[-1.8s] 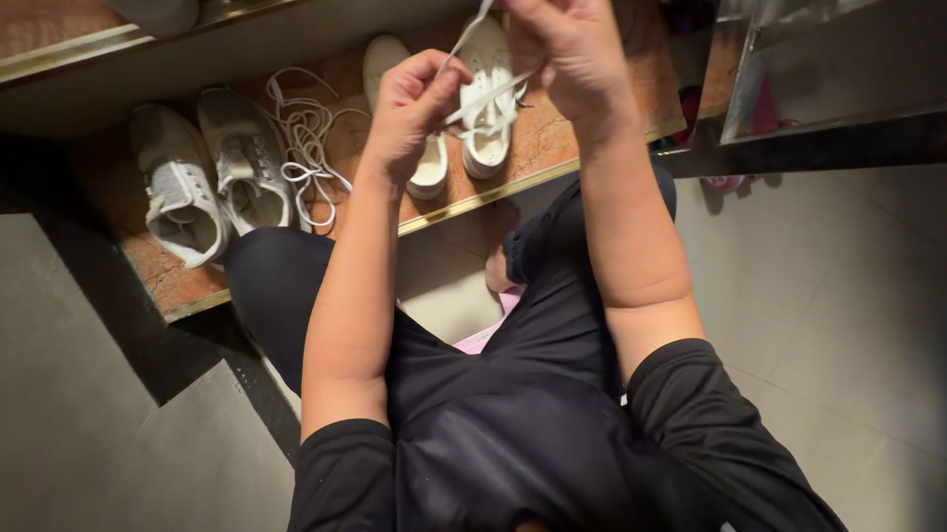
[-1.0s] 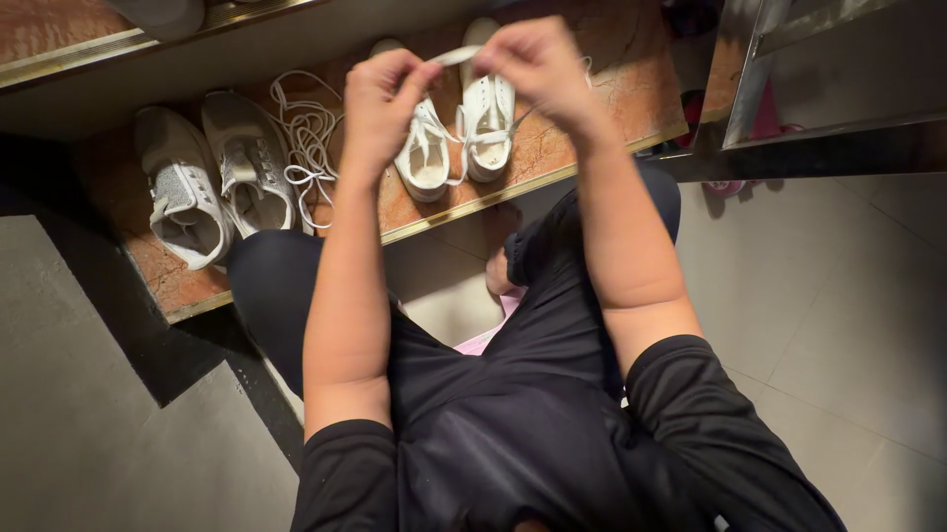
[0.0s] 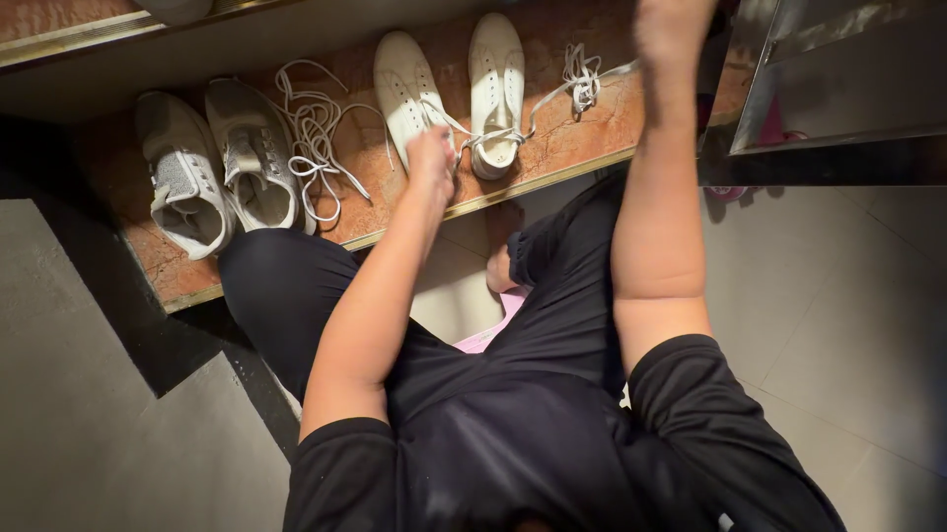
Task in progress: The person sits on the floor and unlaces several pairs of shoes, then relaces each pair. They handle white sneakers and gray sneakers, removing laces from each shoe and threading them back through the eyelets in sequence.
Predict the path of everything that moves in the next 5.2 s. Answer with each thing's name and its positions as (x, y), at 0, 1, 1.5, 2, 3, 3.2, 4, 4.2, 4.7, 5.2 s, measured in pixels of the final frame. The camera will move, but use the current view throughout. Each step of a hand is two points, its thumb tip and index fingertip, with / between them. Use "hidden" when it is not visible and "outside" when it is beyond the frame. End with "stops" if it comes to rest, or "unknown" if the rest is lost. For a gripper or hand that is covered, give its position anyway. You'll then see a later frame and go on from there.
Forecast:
white sneaker: (413, 106) (409, 104) (401, 69) (380, 76) (384, 82) (387, 84) (389, 91) (385, 92) stops
flat white shoelace: (490, 116) (527, 105) (527, 105) (425, 95) (418, 74) (420, 68) (428, 81) (431, 82) (416, 85) (407, 87)
left hand: (441, 120)/(445, 122) (407, 121)/(418, 114) (419, 135)/(412, 106) (356, 116)/(373, 86) (370, 135)/(386, 102) (375, 136)/(390, 103) (383, 131)/(403, 98) (384, 132)/(404, 98) (383, 130)/(396, 100) (416, 137)/(413, 114)

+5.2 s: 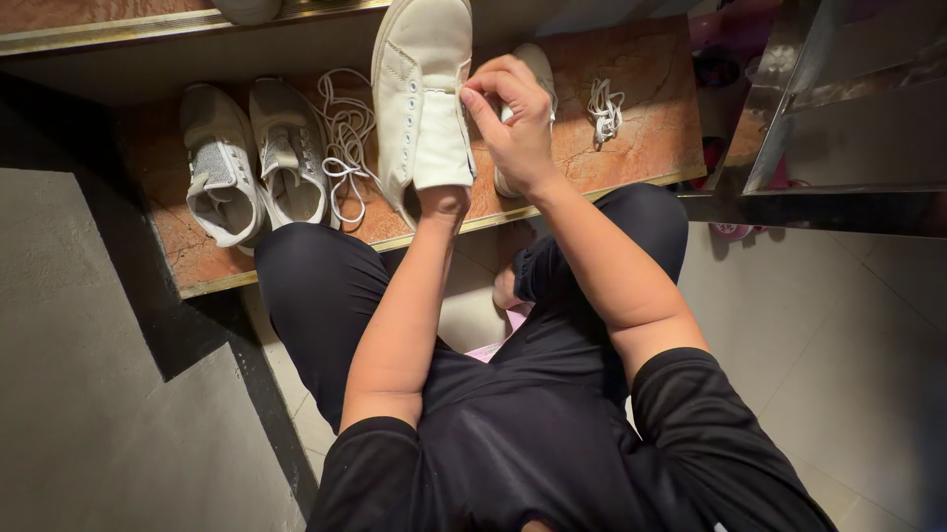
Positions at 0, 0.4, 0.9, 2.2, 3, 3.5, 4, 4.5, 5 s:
white sneaker: (422, 100) (416, 110) (415, 112) (415, 110) (410, 114) (419, 114) (365, 99) (345, 89) (286, 100)
flat white shoelace: (459, 92) (453, 89) (451, 85) (450, 83) (459, 85) (461, 79) (491, 64) (428, 84) (377, 66)
left hand: (446, 142)/(445, 121) (464, 158)/(457, 139) (456, 154)/(456, 136) (480, 153)/(471, 128) (478, 136)/(467, 104) (480, 150)/(471, 120) (372, 124)/(374, 100) (333, 120)/(342, 82) (261, 129)/(276, 87)
right hand: (464, 93)/(467, 90) (459, 94)/(458, 86) (464, 93)/(463, 88) (453, 86)/(455, 84) (449, 82)/(455, 70) (466, 60)/(471, 64) outside (469, 128)/(469, 62) (434, 94)/(446, 53)

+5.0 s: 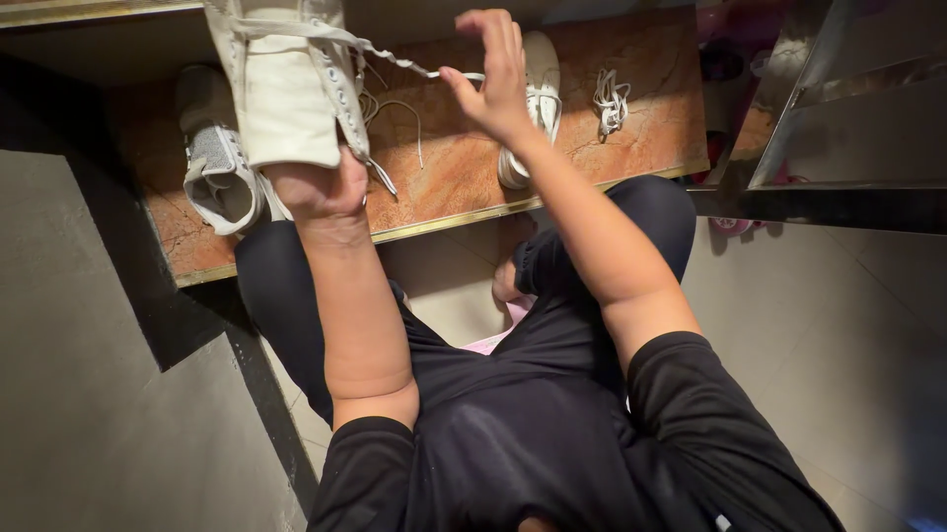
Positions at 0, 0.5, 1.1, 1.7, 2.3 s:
white sneaker: (289, 86) (332, 76) (293, 85) (232, 86) (273, 96)
flat white shoelace: (382, 53) (408, 52) (411, 31) (358, 45) (377, 98)
left hand: (263, 115)/(279, 72) (292, 99)/(319, 60) (261, 110)/(277, 70) (251, 135)/(229, 83) (229, 140)/(250, 83)
right hand: (439, 84)/(453, 42) (428, 80)/(424, 96) (558, 12)/(566, 35) (521, 57)/(526, 71) (490, 106)/(498, 98)

